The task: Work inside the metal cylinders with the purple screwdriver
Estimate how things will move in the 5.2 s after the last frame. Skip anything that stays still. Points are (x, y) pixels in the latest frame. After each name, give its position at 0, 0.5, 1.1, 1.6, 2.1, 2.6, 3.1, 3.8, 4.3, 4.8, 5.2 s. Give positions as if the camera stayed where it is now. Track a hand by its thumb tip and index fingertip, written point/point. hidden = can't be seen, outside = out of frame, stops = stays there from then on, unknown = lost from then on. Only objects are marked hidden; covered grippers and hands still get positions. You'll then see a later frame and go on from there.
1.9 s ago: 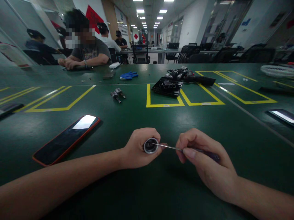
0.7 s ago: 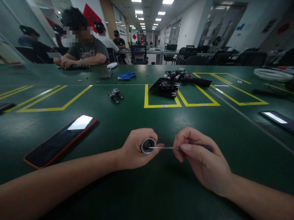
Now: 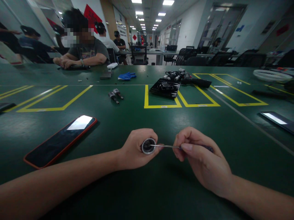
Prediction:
purple screwdriver: (185, 148) (186, 151) (189, 162) (187, 160) (188, 163) (188, 163) (190, 164) (191, 167) (192, 167) (190, 170) (191, 171)
right hand: (182, 146)/(180, 149) (183, 151)/(181, 156) (186, 164)/(183, 169) (184, 161)/(179, 166) (185, 163)/(181, 170) (185, 164)/(180, 170) (187, 166)/(181, 171) (187, 172)/(183, 177) (187, 167)/(183, 174) (188, 176)/(184, 179) (186, 175)/(184, 181)

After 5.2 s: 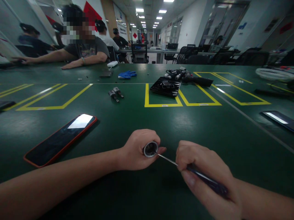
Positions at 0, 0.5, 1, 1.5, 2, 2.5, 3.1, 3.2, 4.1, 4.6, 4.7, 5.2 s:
right hand: (189, 176)/(187, 182) (189, 175)/(185, 178) (188, 174)/(186, 182) (189, 173)/(185, 179) (191, 176)/(189, 184) (188, 174)/(184, 180) (190, 178)/(187, 184) (190, 179)/(187, 185) (191, 179)/(190, 188) (191, 179)/(191, 187) (191, 180)/(191, 188) (188, 179)/(188, 188)

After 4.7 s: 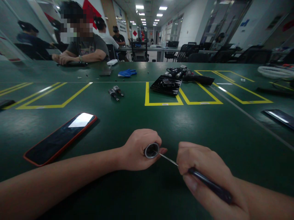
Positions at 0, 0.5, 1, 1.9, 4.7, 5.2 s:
purple screwdriver: (196, 174) (193, 175) (193, 176) (190, 175) hidden hidden
metal cylinder: (152, 150) (152, 150) (148, 152) (149, 152) (153, 146) (154, 145)
dark blue smartphone: (281, 119) (281, 119) (281, 119) (281, 119) (281, 119) (293, 126)
left hand: (165, 151)/(157, 152) (164, 152)/(157, 152) (161, 154)/(154, 152) (161, 154)/(154, 152) (164, 145)/(159, 146) (165, 144)/(159, 146)
right hand: (192, 180)/(191, 188) (189, 179)/(189, 189) (190, 177)/(187, 190) (187, 176)/(188, 188) unknown

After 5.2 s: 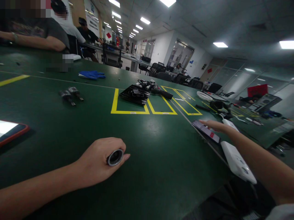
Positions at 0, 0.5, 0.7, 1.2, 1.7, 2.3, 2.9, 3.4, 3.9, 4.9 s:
purple screwdriver: hidden (214, 111) (186, 138) (142, 170) (140, 150) (142, 164) (142, 166) (142, 171) (143, 172) (139, 169)
metal cylinder: (115, 157) (114, 157) (112, 158) stops
dark blue smartphone: (206, 131) (200, 133) stops
left hand: (127, 155)/(120, 157) (125, 155)/(119, 157) (124, 155)/(119, 156) (124, 156)/(116, 159) (123, 157)/(117, 159) (124, 156)/(115, 159) (125, 157)/(115, 159) (125, 159)/(115, 160) (125, 158)/(116, 160) (125, 156)/(119, 158)
right hand: (201, 124)/(201, 124) (202, 103)/(192, 107) (223, 109)/(178, 131) (133, 176)/(133, 178) (137, 145)/(140, 152) (137, 163)/(136, 168) (141, 168)/(135, 172) (140, 174)/(138, 181) (140, 173)/(133, 181) (137, 183)/(128, 177)

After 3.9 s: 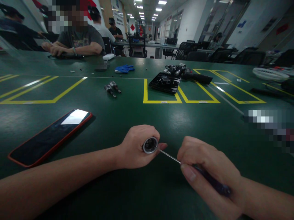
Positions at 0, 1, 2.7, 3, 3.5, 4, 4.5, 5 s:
purple screwdriver: (195, 169) (190, 166) (196, 178) (196, 180) (196, 182) (197, 183) (198, 183) (196, 186)
right hand: (189, 169)/(184, 179) (190, 182)/(179, 173) (187, 180)/(182, 179) unknown

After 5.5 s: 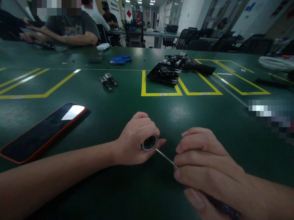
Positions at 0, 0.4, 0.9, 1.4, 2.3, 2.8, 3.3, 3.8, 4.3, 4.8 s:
purple screwdriver: (198, 186) (198, 182) (193, 152) (187, 136) (190, 143) (184, 139) (186, 140) (196, 153) (184, 139) (191, 152)
metal cylinder: (149, 142) (148, 143) (146, 140) stops
right hand: (187, 190)/(181, 187) (187, 188)/(181, 185) (191, 157)/(179, 157) (191, 134)/(183, 137) (190, 142)/(180, 143) (191, 141)/(179, 142) (188, 136)/(183, 143) (192, 152)/(183, 153) (188, 134)/(183, 140) (193, 154)/(182, 155)

